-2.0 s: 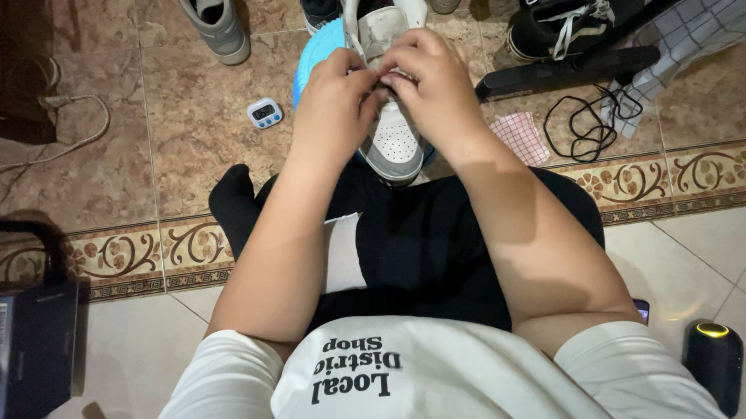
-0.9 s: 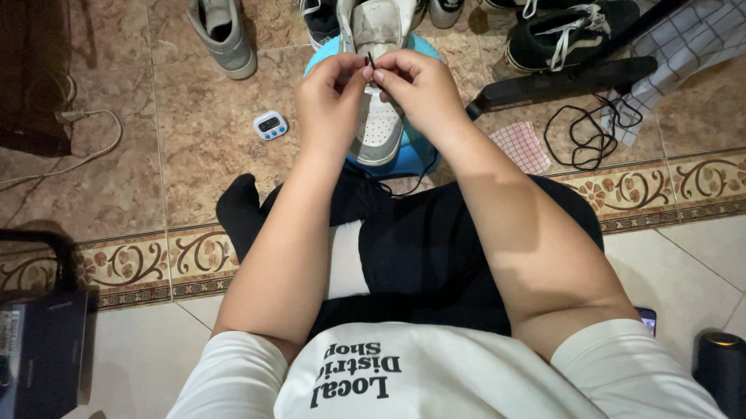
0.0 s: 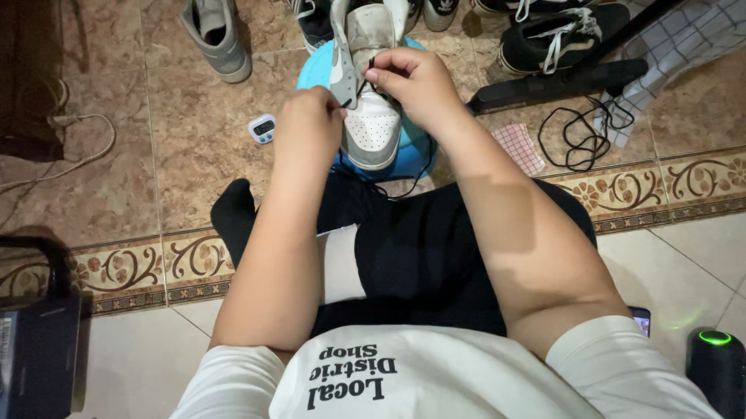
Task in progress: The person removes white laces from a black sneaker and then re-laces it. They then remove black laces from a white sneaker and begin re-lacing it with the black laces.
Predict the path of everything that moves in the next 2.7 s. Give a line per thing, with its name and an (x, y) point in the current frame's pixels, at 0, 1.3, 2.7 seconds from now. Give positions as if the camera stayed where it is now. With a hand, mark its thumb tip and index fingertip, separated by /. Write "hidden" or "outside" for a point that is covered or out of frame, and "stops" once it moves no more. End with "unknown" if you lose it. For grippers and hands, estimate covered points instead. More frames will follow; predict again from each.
white and grey sneaker: (371, 79) (374, 69) (346, 167)
black shoelace: (362, 88) (380, 76) (206, 349)
left hand: (343, 112)/(332, 107) (358, 197)/(379, 194) outside
right hand: (370, 75)/(371, 73) (395, 54)/(391, 51) (333, 161)/(332, 158)

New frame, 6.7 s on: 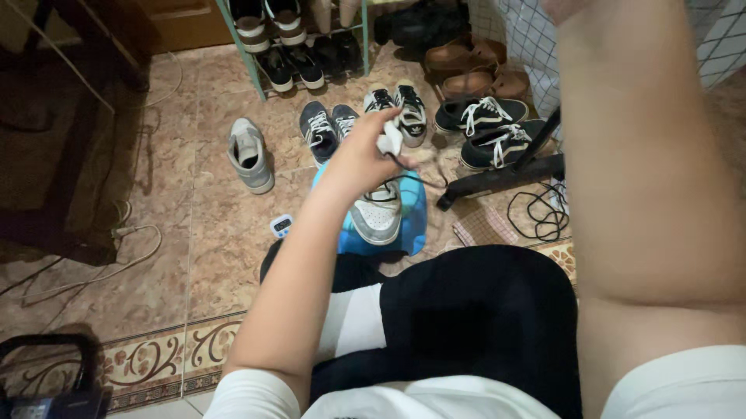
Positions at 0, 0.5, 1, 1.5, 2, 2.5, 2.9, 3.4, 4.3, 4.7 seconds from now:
white and grey sneaker: (379, 186) (374, 172) (372, 174) (366, 155) (365, 147) (365, 156) (365, 154) (364, 149) (364, 151) (366, 144)
black shoelace: (414, 178) (398, 123) (376, 177) (371, 164) (382, 154) (378, 165) (378, 161) (382, 145) (391, 160) (395, 158)
left hand: (411, 163)/(396, 122) (382, 162)/(374, 153) (368, 142)/(371, 153) (357, 138)/(368, 145) (372, 154)/(380, 144) (342, 152)/(342, 137) (349, 166)/(342, 154) (372, 163)/(371, 159) (414, 193)/(421, 186) (373, 167)/(376, 163)

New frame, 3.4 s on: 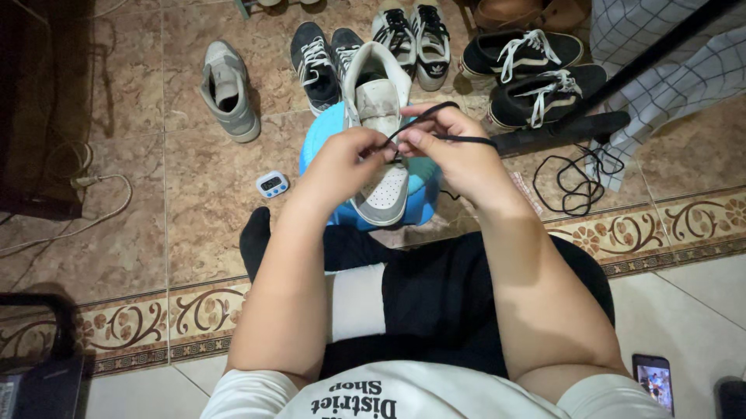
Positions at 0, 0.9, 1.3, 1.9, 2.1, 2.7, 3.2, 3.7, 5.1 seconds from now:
white and grey sneaker: (378, 133) (377, 133) (381, 135) (384, 136) (399, 148) (399, 148) (399, 148) (399, 148) (320, 49)
black shoelace: (402, 130) (413, 148) (419, 146) (413, 150) (410, 151) (384, 163) (410, 152) (456, 307) (382, 141)
left hand: (388, 154)/(387, 146) (440, 194)/(449, 185) (388, 160)/(393, 153) (383, 156)/(383, 142) (374, 138)/(371, 128) (146, 148)/(154, 145) (37, 299)/(82, 281) outside (354, 113)/(340, 112)
right hand: (414, 134)/(406, 113) (482, 104)/(478, 102) (492, 98)/(483, 104) (531, 90)/(517, 110) (610, 72)/(590, 90) (677, 101)/(657, 105) outside outside (388, 109)/(385, 106)

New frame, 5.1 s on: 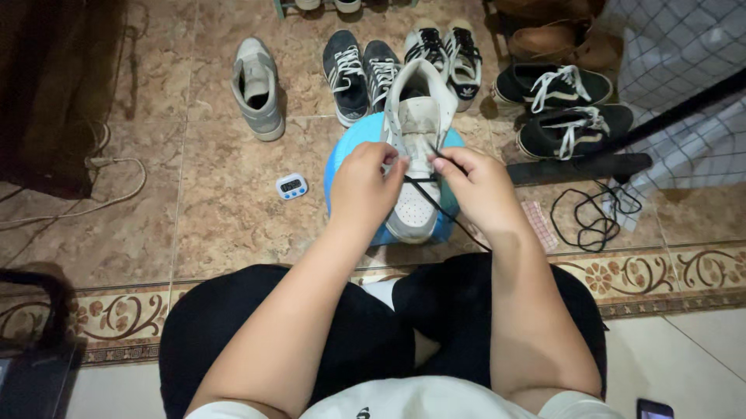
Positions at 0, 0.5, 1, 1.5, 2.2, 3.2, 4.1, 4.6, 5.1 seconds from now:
black shoelace: (427, 192) (411, 183) (412, 187) (427, 192) (430, 194) (437, 192) (426, 191) (408, 186) (394, 178)
left hand: (405, 165)/(391, 161) (389, 162)/(385, 162) (391, 165)/(386, 168) (387, 177)/(388, 170) (411, 205)/(420, 187) (408, 196)/(424, 177) (414, 189)/(416, 166) (280, 128)/(292, 132) (74, 137)/(92, 144)
right hand: (437, 164)/(433, 159) (420, 170)/(415, 158) (420, 172)/(422, 164) (458, 155)/(457, 145) (626, 132)/(625, 128) (463, 180)/(459, 184) (435, 177)/(429, 175) (448, 208)/(441, 200) (489, 163)/(488, 152)

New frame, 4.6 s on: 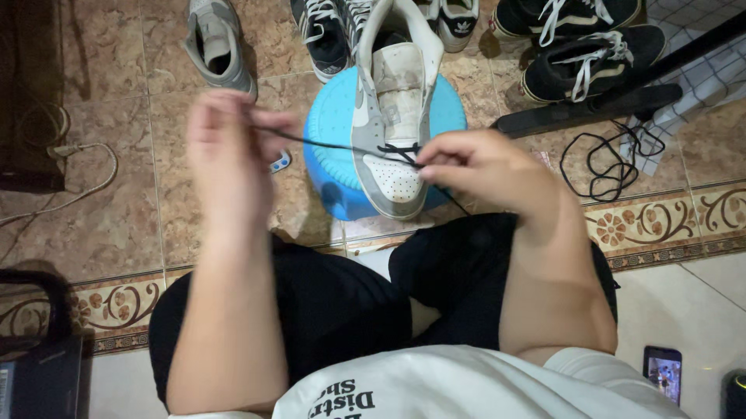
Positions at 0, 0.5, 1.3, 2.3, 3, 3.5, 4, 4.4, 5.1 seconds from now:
black shoelace: (379, 152) (374, 144) (378, 176) (383, 183) (385, 184) (390, 182) (387, 152) (395, 149) (402, 140)
left hand: (225, 100)/(241, 104) (8, 133)/(32, 138) (349, 140)/(347, 132) (374, 141)/(368, 137) (370, 148)/(371, 131) (367, 149)/(380, 116) (353, 140)/(371, 122) (350, 142)/(372, 123) (341, 140)/(372, 120)
right hand: (426, 173)/(419, 165) (470, 118)/(470, 106) (394, 139)/(390, 129) (387, 143)/(385, 131) (386, 142)/(383, 130) (389, 135)/(387, 129) (401, 121)/(402, 114) (584, 54)/(580, 55) outside

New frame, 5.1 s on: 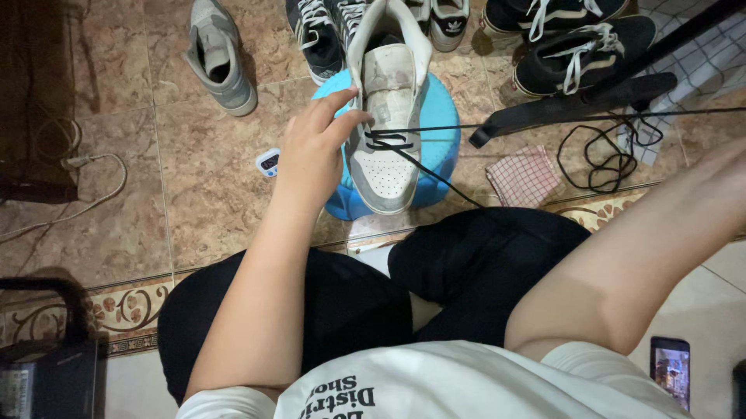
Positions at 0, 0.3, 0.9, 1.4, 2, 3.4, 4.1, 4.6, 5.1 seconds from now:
white and grey sneaker: (386, 108) (388, 111) (385, 106) (385, 106) (385, 106) (395, 111) (397, 108) stops
black shoelace: (399, 136) (398, 139) (395, 145) (368, 133) (394, 134) hidden (415, 148) (420, 168) (412, 151)
left hand: (335, 137)/(364, 116) (346, 144)/(371, 116) (200, 173)/(281, 178) (240, 169)/(268, 169) (220, 156)/(236, 125) (382, 144)/(382, 138) (388, 147)/(395, 134) (401, 157)/(409, 140) (389, 149)/(401, 124)
right hand: outside (722, 99)/(721, 89) (366, 227)/(369, 210) (418, 187)/(425, 179) (563, 91)/(572, 80) unknown

